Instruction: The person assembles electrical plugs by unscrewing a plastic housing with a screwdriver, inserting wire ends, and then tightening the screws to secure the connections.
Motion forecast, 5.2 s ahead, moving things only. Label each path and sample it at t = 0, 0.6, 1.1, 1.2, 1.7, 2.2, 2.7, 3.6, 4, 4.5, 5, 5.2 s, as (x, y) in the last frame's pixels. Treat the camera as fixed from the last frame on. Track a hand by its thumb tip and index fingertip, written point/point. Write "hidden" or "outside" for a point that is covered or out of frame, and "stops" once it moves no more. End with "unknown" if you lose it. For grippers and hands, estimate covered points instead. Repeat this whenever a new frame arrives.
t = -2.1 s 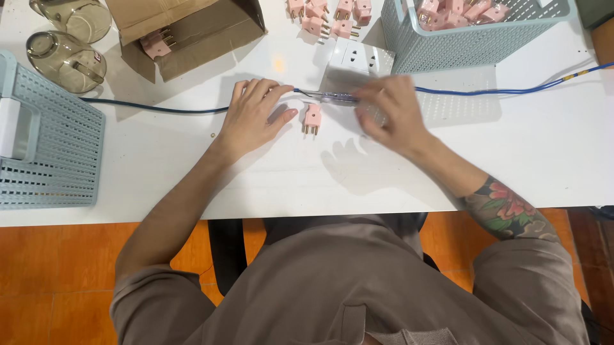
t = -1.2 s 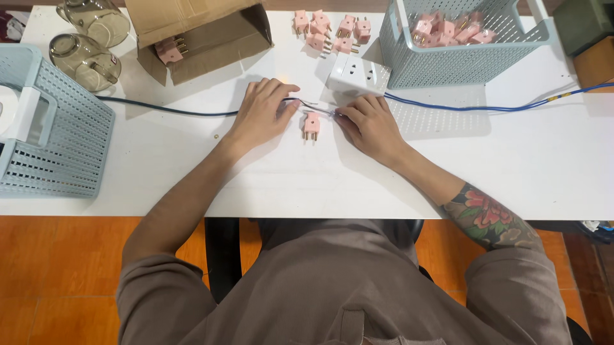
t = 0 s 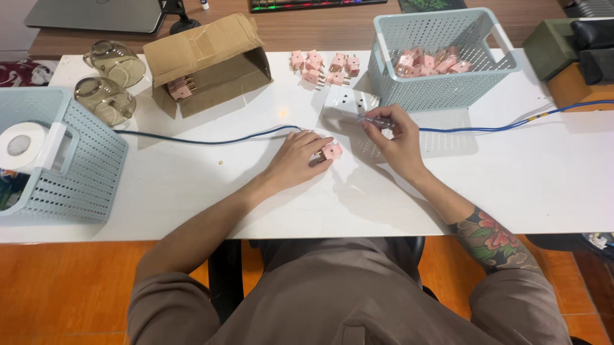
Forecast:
clear-handled tester screwdriver: (366, 119) (365, 121) (369, 120) (372, 118) (378, 119) (359, 134) (367, 129) (360, 133) (352, 137) (348, 134) (347, 136) (343, 172)
right hand: (362, 124)/(369, 115) (361, 125)/(366, 116) (365, 124)/(370, 114) (373, 120)/(375, 110) (382, 117)/(399, 97) (357, 139)/(367, 122) (366, 133)/(378, 108) (359, 137)/(371, 113) (349, 142)/(357, 116) (347, 135)/(346, 114) (351, 137)/(346, 124) (317, 167)/(315, 160)

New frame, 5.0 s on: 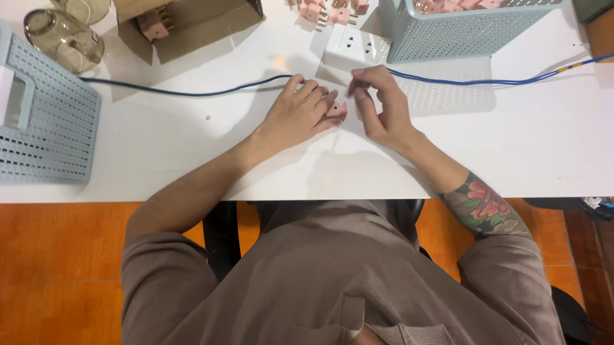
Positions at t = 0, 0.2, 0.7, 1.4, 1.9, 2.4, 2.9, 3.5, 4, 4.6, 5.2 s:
clear-handled tester screwdriver: (353, 88) (347, 131) (337, 124) (358, 94) (358, 103) (372, 68) (384, 61) (375, 69) (373, 73) (369, 77) (360, 86)
pink plug body with brass pins: (335, 111) (335, 111) (337, 111) (341, 110) (341, 110) (341, 110) (341, 110) (339, 107) (336, 100) (337, 95) (336, 101)
left hand: (339, 122)/(336, 97) (340, 126)/(333, 102) (337, 125)/(343, 88) (372, 287)/(447, 263) (412, 339)/outside (398, 314)/(421, 318) (333, 93)/(332, 94) (342, 119)/(340, 102) (342, 115)/(339, 93) (337, 105)/(339, 86) (341, 112)/(339, 94)
right hand: (357, 90)/(353, 73) (318, 126)/(316, 117) (320, 138)/(317, 115) (357, 95)/(346, 75) (355, 104)/(344, 87) (368, 72)/(359, 47) (375, 66)/(380, 34) (380, 66)/(386, 44) (382, 75)/(390, 51) (377, 79)/(386, 57) (354, 90)/(372, 70)

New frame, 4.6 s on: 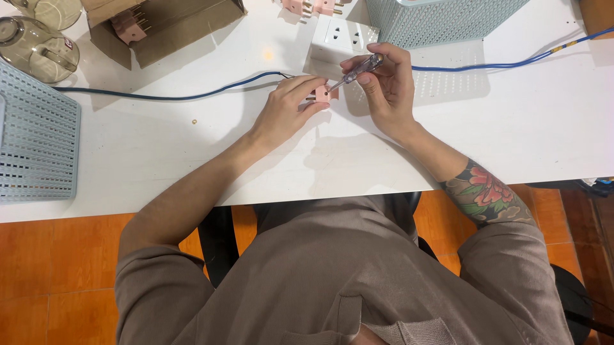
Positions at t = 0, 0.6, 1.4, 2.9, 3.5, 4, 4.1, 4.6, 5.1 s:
clear-handled tester screwdriver: (355, 74) (347, 83) (338, 85) (341, 88) (344, 87) (340, 90) stops
pink plug body with brass pins: (322, 95) (322, 101) (324, 107) (326, 109) stops
left hand: (325, 103)/(325, 82) (330, 110)/(327, 92) (332, 116)/(325, 100) stops
right hand: (363, 75)/(371, 52) (341, 87)/(358, 66) (336, 82)/(334, 62) (343, 86)/(337, 66) (352, 79)/(340, 59) (344, 88)/(332, 63) (337, 96)/(331, 72) (337, 95)/(333, 69) (338, 93)/(333, 75)

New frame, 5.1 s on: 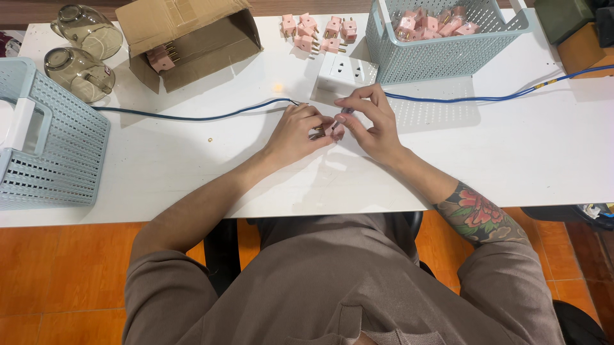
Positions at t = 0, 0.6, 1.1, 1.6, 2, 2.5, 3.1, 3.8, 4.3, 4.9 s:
clear-handled tester screwdriver: (342, 115) (344, 113) (341, 115) (342, 113) (346, 108) (382, 85) (366, 113) (349, 132) (355, 130) (347, 134)
pink plug body with brass pins: (331, 131) (330, 131) (331, 132) (330, 130) (332, 131) (332, 121) (315, 102) (303, 99) (324, 126) (327, 140)
left hand: (334, 139)/(331, 123) (335, 140)/(332, 123) (335, 140)/(332, 124) (335, 140)/(333, 123) (337, 141)/(334, 123) (328, 123)/(335, 124) (306, 94)/(309, 92) (293, 87)/(296, 88) (319, 113)/(321, 109) (326, 152)/(328, 123)
right hand: (342, 115)/(338, 100) (351, 109)/(342, 93) (340, 116)/(336, 95) (340, 114)/(338, 96) (347, 108)/(345, 85) (389, 79)/(392, 53) (357, 111)/(340, 103) (338, 128)/(324, 117) (328, 137)/(327, 116) (330, 150)/(332, 133)

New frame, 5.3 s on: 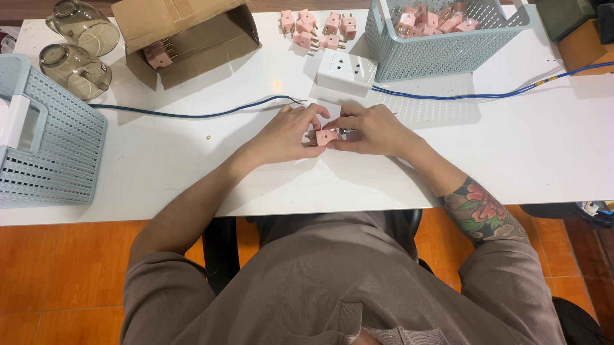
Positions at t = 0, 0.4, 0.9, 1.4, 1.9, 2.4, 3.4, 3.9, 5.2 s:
clear-handled tester screwdriver: (346, 130) (348, 129) (351, 128) (359, 116) (364, 111) (365, 108) (361, 86) (358, 88) (354, 94)
pink plug body with brass pins: (324, 137) (324, 137) (323, 140) (324, 140) (326, 139) (329, 150) (326, 140) stops
pink plug cover: hidden (328, 133) (330, 134) (331, 116) (340, 113) stops
left hand: (323, 151)/(328, 117) (322, 151)/(326, 116) (330, 151)/(330, 115) (327, 119)/(323, 116) (333, 153)/(326, 129) (326, 158)/(333, 147) (332, 151)/(331, 133) (327, 147)/(326, 131) (333, 147)/(331, 133)
right hand: (330, 148)/(331, 130) (330, 144)/(330, 128) (330, 141)/(333, 130) (335, 115)/(334, 119) (345, 111)/(353, 118) (349, 108)/(358, 111) (359, 88)/(350, 65) (354, 92)/(351, 68) (349, 96)/(344, 77)

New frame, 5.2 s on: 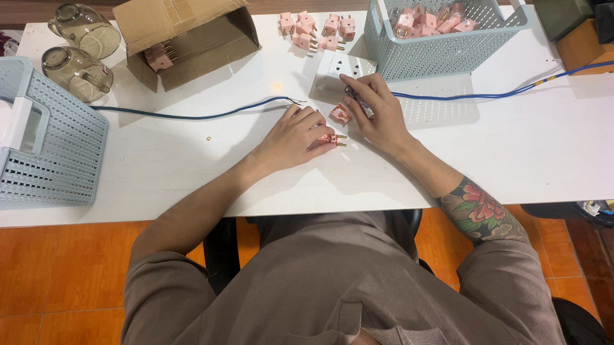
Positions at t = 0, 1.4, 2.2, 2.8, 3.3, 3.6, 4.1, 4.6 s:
clear-handled tester screwdriver: (352, 95) (351, 95) (355, 102) (350, 107) (349, 107) (348, 107) (349, 107) (353, 103)
right hand: (347, 97)/(342, 78) (346, 98)/(340, 79) (351, 99)/(351, 76) (349, 104)/(347, 84) (347, 106)/(347, 88) (347, 106)/(345, 88) (347, 106)/(346, 88) (359, 98)/(359, 75)

